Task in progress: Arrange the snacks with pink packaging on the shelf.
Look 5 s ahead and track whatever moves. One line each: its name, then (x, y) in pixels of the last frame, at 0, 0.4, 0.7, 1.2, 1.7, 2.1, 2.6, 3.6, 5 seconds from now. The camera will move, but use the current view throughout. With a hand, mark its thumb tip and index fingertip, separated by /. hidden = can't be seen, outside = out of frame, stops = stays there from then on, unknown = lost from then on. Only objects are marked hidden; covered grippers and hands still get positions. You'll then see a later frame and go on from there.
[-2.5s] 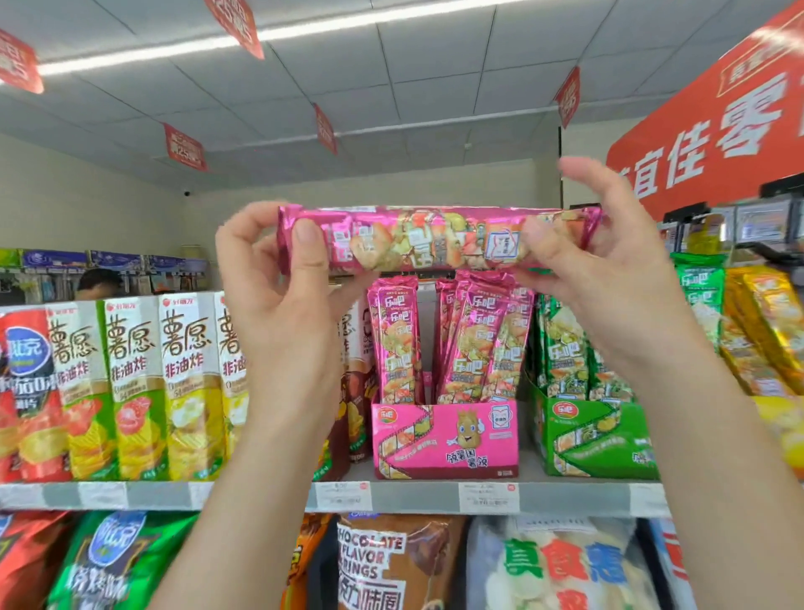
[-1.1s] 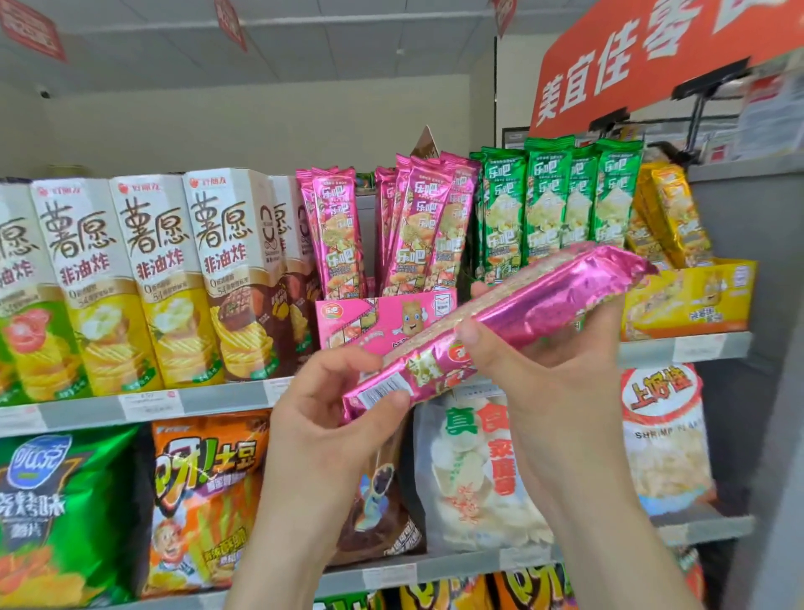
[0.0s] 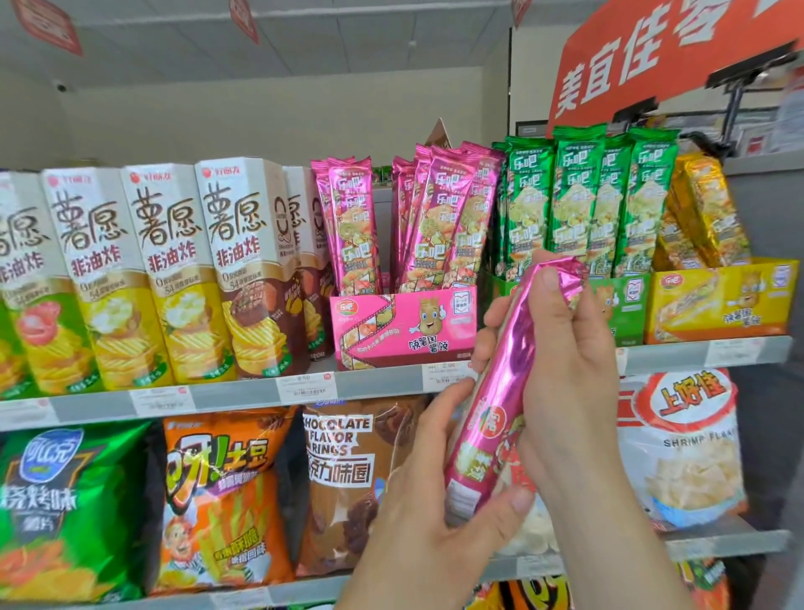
long pink snack packet: (509, 384) (479, 408) (481, 400) (387, 302) (532, 180) outside (418, 60) (387, 236) (405, 193)
left hand: (544, 494)/(480, 376) (475, 459)/(470, 387) (482, 436)/(464, 371) (407, 341)/(373, 292) (406, 189)/(392, 166) (362, 107)/(357, 64) (376, 166)/(392, 165) (371, 192)/(370, 190) (360, 195)/(350, 163)
right hand: (540, 275)/(510, 282) (519, 297)/(486, 281) (502, 309)/(497, 287) (413, 426)/(420, 313) (627, 151)/(626, 149) outside outside (394, 173)/(376, 185) (403, 250)/(381, 226)

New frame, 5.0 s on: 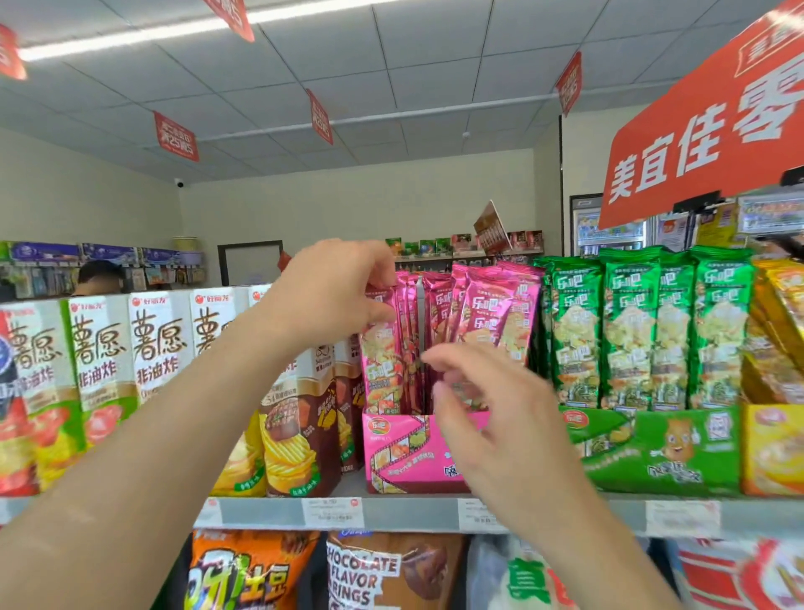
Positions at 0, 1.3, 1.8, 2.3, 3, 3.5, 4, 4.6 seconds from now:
long pink snack packet: (382, 365) (372, 470) (383, 515) (523, 537) (540, 580) (513, 530) (426, 543) (449, 526)
left hand: (399, 310)/(390, 280) (425, 515)/(418, 444) (409, 508)/(413, 458) (564, 552)/(520, 475) outside/(558, 604) outside/(492, 569) outside outside/(443, 531)
right hand: (435, 384)/(413, 357) (395, 589)/(392, 482) outside outside outside (475, 522)/(504, 462) (461, 432)/(450, 396) (469, 387)/(478, 386)

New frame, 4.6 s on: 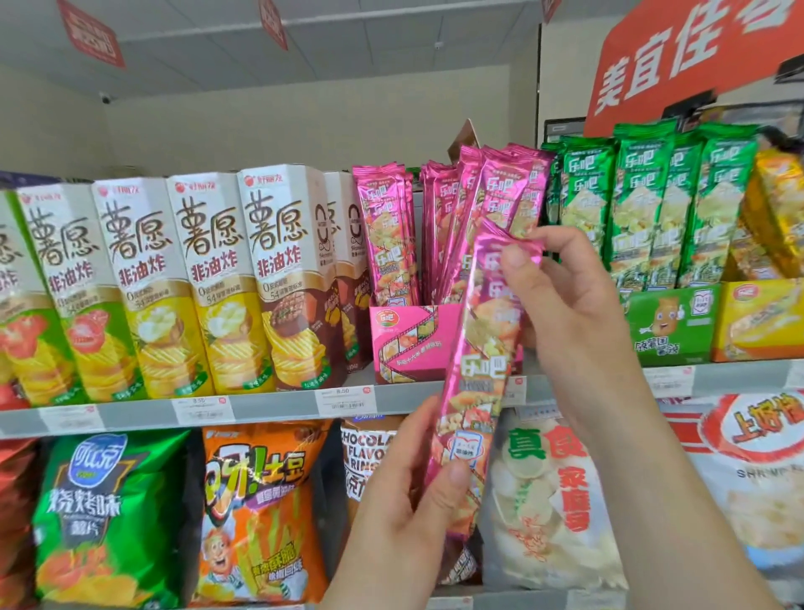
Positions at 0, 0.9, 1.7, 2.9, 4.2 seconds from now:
long pink snack packet: (481, 377) outside (416, 164) (443, 234) (457, 213)
long pink snack packet: (388, 245) (388, 245) (388, 245) (388, 245) (375, 138)
left hand: (478, 470)/(463, 396) (437, 257)/(407, 184) (439, 241)/(412, 169) (443, 263)/(418, 274) (365, 43)/outside
right hand: (498, 252)/(504, 253) outside (470, 232)/(438, 51) (430, 204)/(417, 146) (459, 244)/(458, 194)

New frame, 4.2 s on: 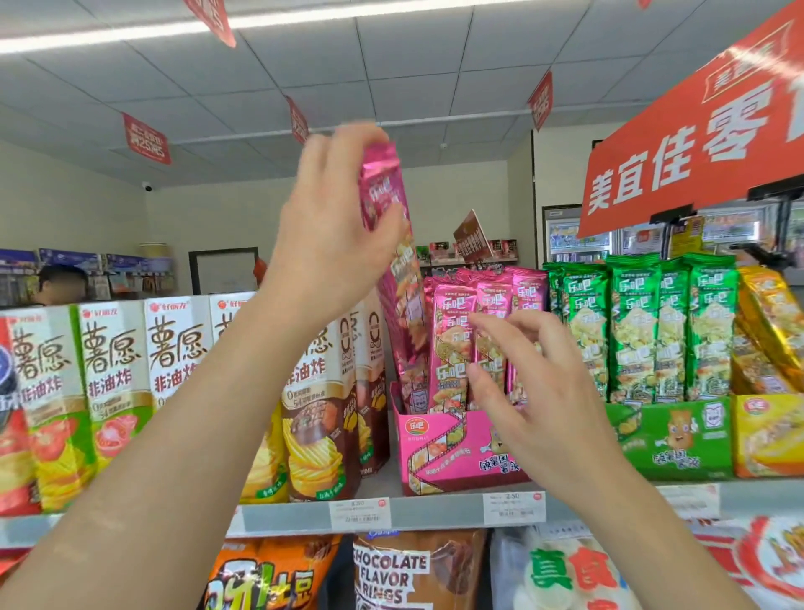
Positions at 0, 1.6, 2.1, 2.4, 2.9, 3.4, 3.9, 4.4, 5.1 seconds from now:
long pink snack packet: (397, 270) (372, 444) (365, 441) (360, 439) (352, 436) (435, 404) (420, 423) (383, 415) (437, 427)
pink snack display box: (462, 450) (462, 450) (462, 450) (462, 450) (462, 450) (479, 448) (476, 455) (462, 449) (488, 455)
left hand: (392, 203)/(385, 141) (301, 343)/(338, 334) unknown
right hand: (473, 364)/(470, 316) (406, 556)/(392, 481) unknown

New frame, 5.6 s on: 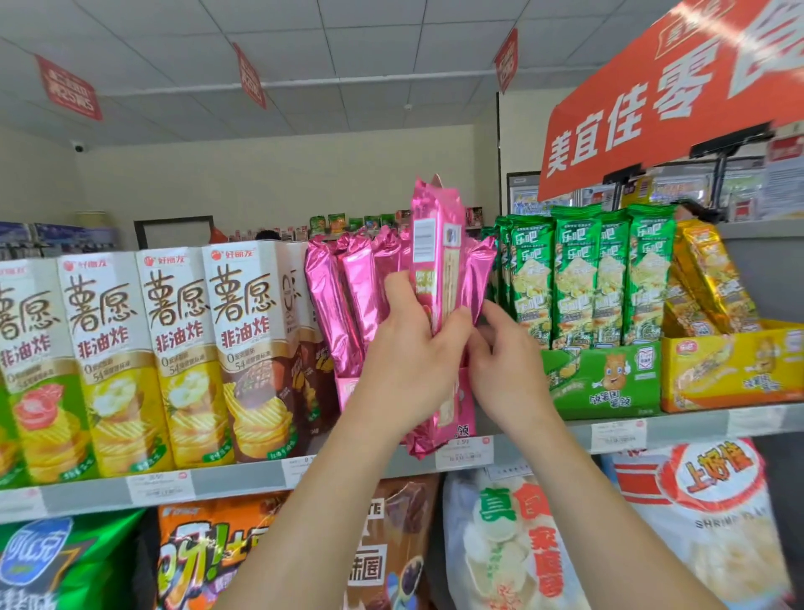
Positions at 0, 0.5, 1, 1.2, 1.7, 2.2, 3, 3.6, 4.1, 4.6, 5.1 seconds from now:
long pink snack packet: (436, 308) (436, 326) (410, 341) (424, 370) (413, 370) (438, 357) (489, 364) (437, 246) (412, 195) (435, 269) (430, 317)
pink snack display box: (457, 405) (463, 410) (430, 408) (413, 407) stops
left hand: (461, 307)/(432, 290) (462, 314)/(436, 305) (431, 325)/(438, 304) (424, 340)/(436, 318) (375, 311)/(410, 304) (377, 238)/(411, 256) (394, 231)/(408, 244) (473, 295)/(446, 226) (428, 219)/(427, 212) (458, 281)/(419, 218) (449, 259)/(437, 223)
right hand: (470, 325)/(456, 315) (463, 316)/(472, 279) (456, 385)/(432, 374) (449, 449)/(400, 448) (408, 508)/(463, 408) (447, 507)/(486, 411) (595, 478)/(551, 394) (404, 437)/(467, 388) (456, 280)/(507, 214) (453, 305)/(496, 203) (456, 299)/(455, 216)

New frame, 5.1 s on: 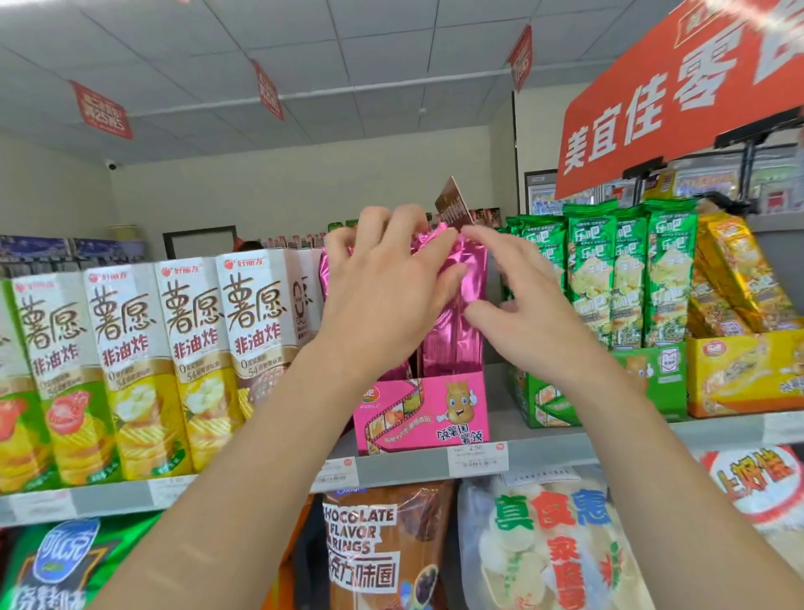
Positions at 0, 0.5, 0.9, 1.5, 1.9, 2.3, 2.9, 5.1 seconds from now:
long pink snack packet: hidden (394, 320) (332, 275) (424, 400) (463, 396) (406, 425) (401, 410) (442, 496)
left hand: (457, 262)/(444, 226) (411, 287)/(388, 239) (327, 225)/(276, 169) (378, 282)/(339, 251) (495, 383)/(466, 343) (387, 331)/(385, 327) (301, 329)/(333, 320) (432, 496)/(461, 573)
right hand: (465, 303)/(462, 219) (427, 300)/(440, 213) (441, 291)/(434, 236) (476, 433)/(407, 429) (502, 436)/(451, 441) (457, 558)/(423, 514) (476, 539)/(474, 468) (505, 332)/(464, 327)

